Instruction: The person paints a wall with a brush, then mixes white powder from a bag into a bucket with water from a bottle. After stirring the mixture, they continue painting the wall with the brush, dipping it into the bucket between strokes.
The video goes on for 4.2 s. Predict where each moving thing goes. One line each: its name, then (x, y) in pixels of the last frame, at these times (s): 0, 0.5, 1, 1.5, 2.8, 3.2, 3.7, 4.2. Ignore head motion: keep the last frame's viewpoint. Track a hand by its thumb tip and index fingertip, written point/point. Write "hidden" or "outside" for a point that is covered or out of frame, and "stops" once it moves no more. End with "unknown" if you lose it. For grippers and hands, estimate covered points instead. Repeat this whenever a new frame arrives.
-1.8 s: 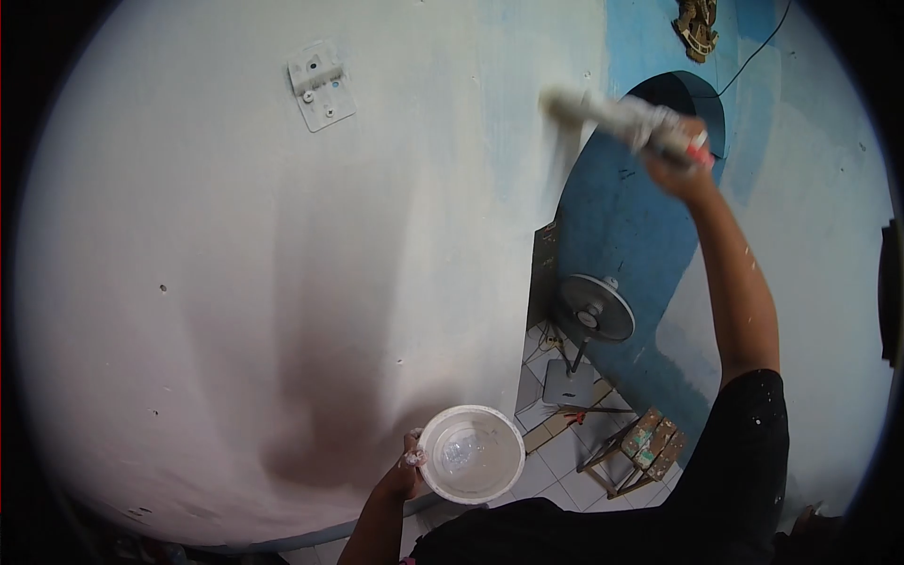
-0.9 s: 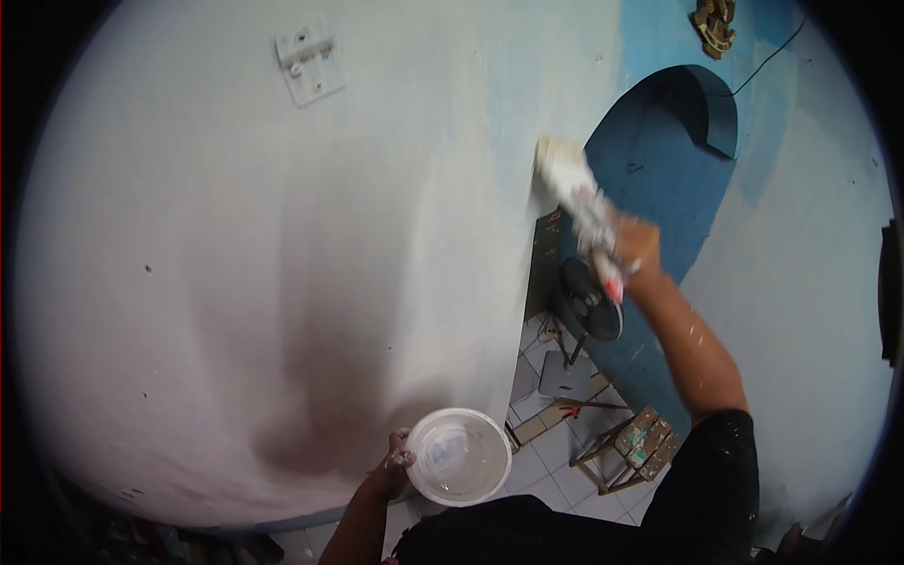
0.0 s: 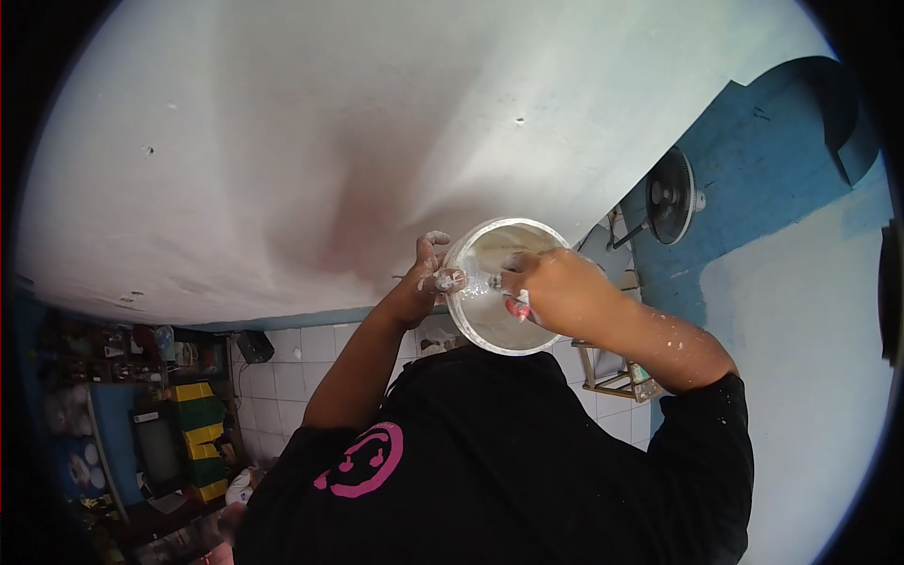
paint brush with red-tipped handle: (514, 297) (426, 319) (403, 301) (500, 253) hidden (697, 82) (606, 78) hidden
small white paint bucket: (506, 285) (441, 292) (411, 301) (419, 281) (462, 282) (452, 274) stops
left hand: (452, 276)/(441, 241) (388, 295)/(389, 252) (370, 293)/(362, 258) (368, 275)/(360, 244) (401, 265)/(409, 240) (400, 258)/(405, 235) (407, 261)/(412, 237) (399, 272)/(406, 241)
right hand: (524, 300)/(504, 283) (432, 317)/(420, 310) (415, 310)/(409, 295) (531, 261)/(534, 241) unknown

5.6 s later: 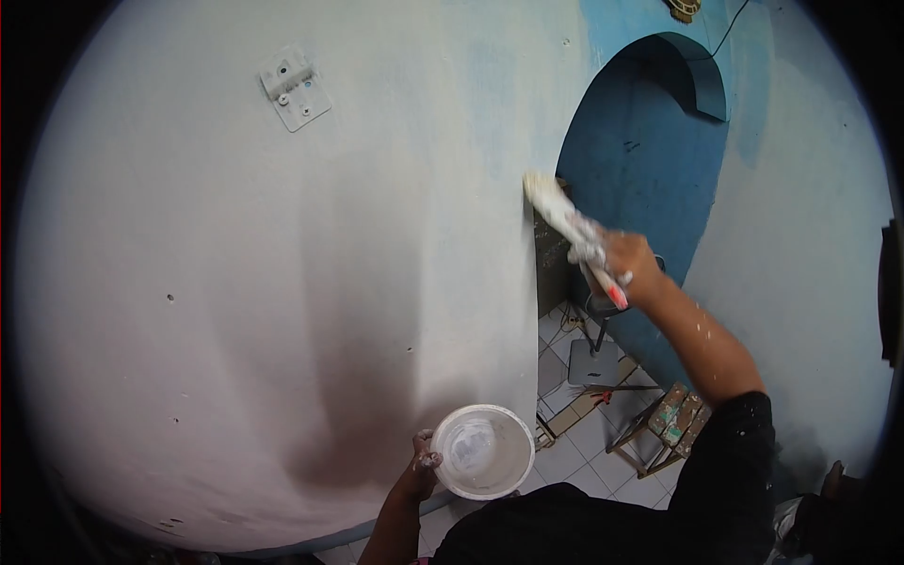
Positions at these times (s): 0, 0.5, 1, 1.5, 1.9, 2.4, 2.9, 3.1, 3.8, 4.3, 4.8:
paint brush with red-tipped handle: (578, 233) (515, 450) (447, 482) (421, 511) (412, 507) (421, 514) (415, 506) (424, 489) (438, 488) (491, 441) (513, 426)
small white paint bucket: (482, 451) (479, 446) (461, 472) (423, 495) (412, 495) (413, 495) (414, 492) (415, 490) (436, 483) (443, 467) (468, 438)
left hand: (438, 455)/(438, 431) (433, 456)/(421, 428) (418, 482)/(405, 448) (387, 502)/(374, 460) (381, 505)/(363, 466) (380, 507)/(366, 459) (379, 502)/(365, 459) (381, 498)/(368, 460) (398, 489)/(380, 449) (395, 469)/(391, 446) (413, 442)/(433, 417)
right hand: (592, 262)/(579, 250) (541, 463)/(527, 457) (459, 477)/(448, 467) (422, 506)/(418, 493) (422, 518)/(421, 506) (438, 520)/(429, 517) (438, 513)/(425, 507) (450, 500)/(432, 489) (463, 490)/(446, 484) (525, 426)/(510, 419) (548, 437)/(540, 426)

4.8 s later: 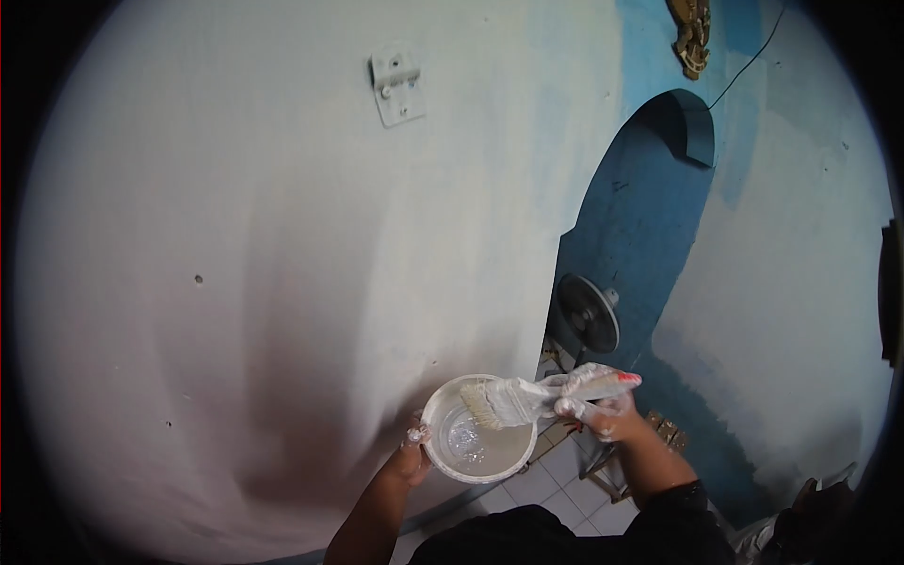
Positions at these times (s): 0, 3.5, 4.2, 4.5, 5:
paint brush with red-tipped handle: (540, 395) (658, 67) (563, 370) (539, 384) (686, 168)
small white paint bucket: (479, 428) (529, 404) (524, 409) (513, 407) (522, 402)
left hand: (428, 429)/(441, 411) (489, 397)/(500, 395) (475, 412)/(464, 392) (466, 416)/(453, 402) (468, 405)/(471, 391)
right hand: (572, 403)/(564, 394) (668, 77)/(675, 76) (590, 391)/(565, 372) (558, 399)/(541, 382) (720, 208)/(715, 192)

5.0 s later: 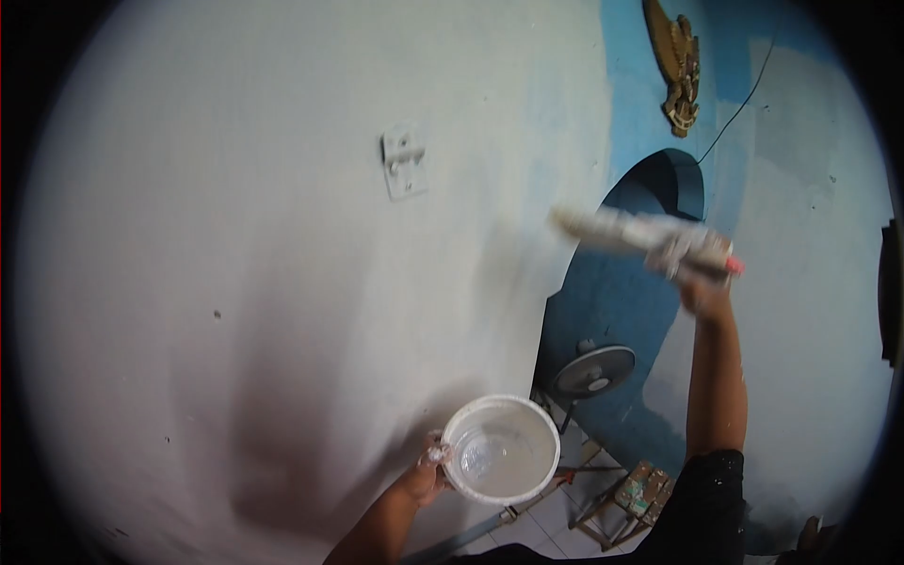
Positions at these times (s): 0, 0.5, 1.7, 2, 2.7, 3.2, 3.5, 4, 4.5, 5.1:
paint brush with red-tipped handle: (644, 239) (614, 22) (633, 102) (648, 206) (659, 119) (628, 237) (606, 62) (616, 33) (600, 206) (587, 216)
small white paint bucket: (500, 449) (499, 461) (513, 462) (514, 472) (514, 478) (502, 479) (499, 472) (495, 473) (484, 475) hidden
left hand: (448, 449)/(453, 437) (443, 453)/(461, 448) (461, 449)/(482, 449) (470, 460)/(481, 454) (470, 474)/(478, 462) (457, 479)/(464, 463) (456, 477)/(465, 456) (450, 474)/(459, 456) (432, 478)/(454, 463) unknown
right hand: (676, 274)/(673, 259) (623, 47)/(621, 42) (632, 116)/(631, 102) (651, 211)/(651, 207) (654, 150)/(650, 147) (645, 257)/(643, 247) (614, 79)/(599, 71) (625, 52)/(613, 42) (619, 220)/(604, 213) (608, 217)/(589, 210)

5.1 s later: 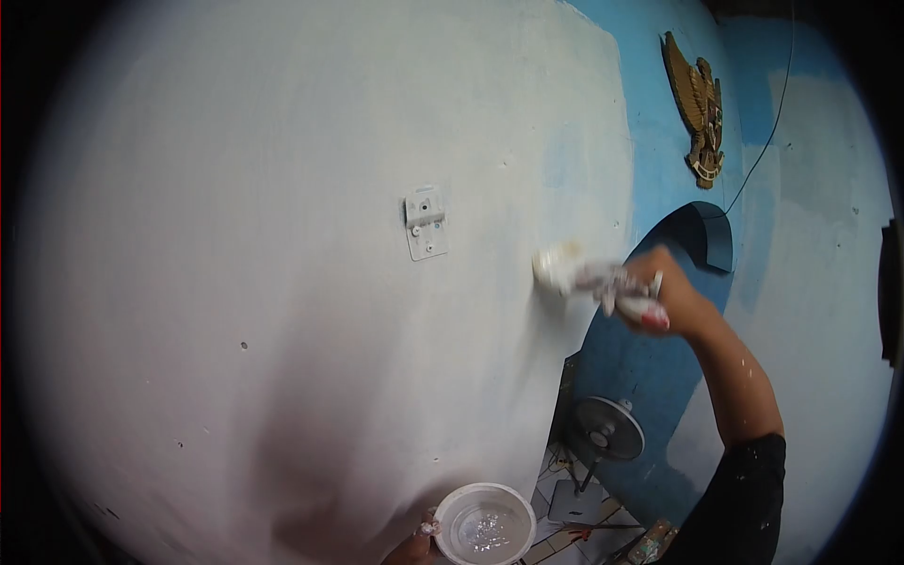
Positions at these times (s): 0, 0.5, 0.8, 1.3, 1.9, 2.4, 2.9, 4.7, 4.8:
paint brush with red-tipped handle: (597, 281) (580, 225) (569, 196) (591, 250) (611, 312) (563, 436) (594, 350) hidden (522, 278)
small white paint bucket: hidden hidden hidden hidden (458, 546) (453, 551) (462, 554) (437, 555) (428, 557)
right hand: (619, 281)/(600, 274) outside (582, 221)/(571, 199) (617, 65)/(613, 63) (631, 335)/(638, 326) (569, 459)/(564, 454) (597, 378)/(592, 364) (571, 113)/(568, 104) (534, 310)/(529, 303)

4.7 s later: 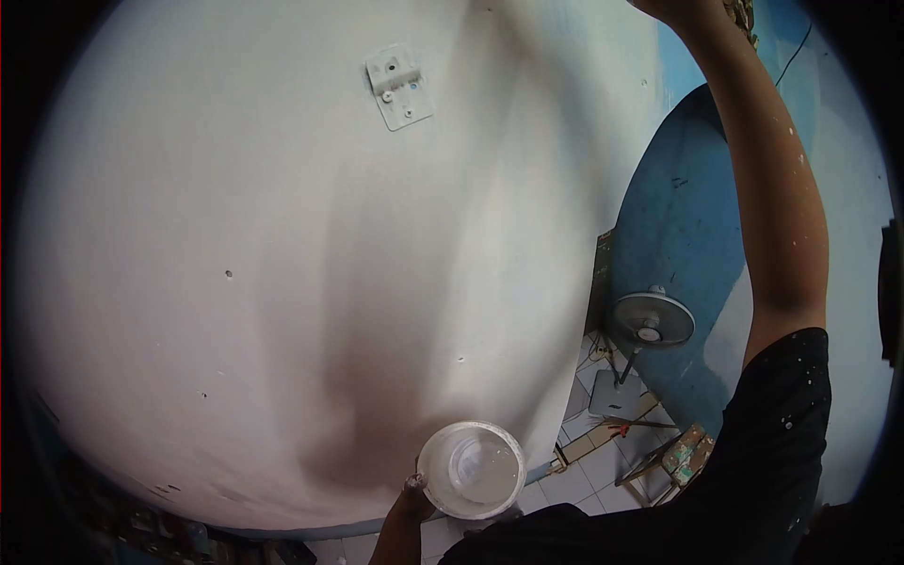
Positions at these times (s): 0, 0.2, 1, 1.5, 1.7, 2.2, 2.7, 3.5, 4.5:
paint brush with red-tipped handle: hidden (539, 135) (535, 302) outside (530, 270) outside (317, 407) (181, 291) (259, 404)
small white paint bucket: (470, 469) (462, 472) (440, 483) (428, 491) (417, 495) (405, 497) (376, 486) (360, 483) (368, 491)
left hand: (416, 474)/(443, 456) (410, 478)/(435, 459) (393, 485)/(415, 466) (379, 494)/(401, 472) (369, 497)/(395, 474) (357, 502)/(380, 480) (334, 504)/(345, 492) (339, 512)/(340, 501) (356, 522)/(354, 517)
right hand: outside (558, 174)/(551, 166) (571, 335)/(553, 323) (546, 20)/(524, 10) (554, 287)/(534, 274) (393, 25)/(383, 19) (333, 412)/(308, 411) (202, 314)/(184, 310) (269, 424)/(260, 420)

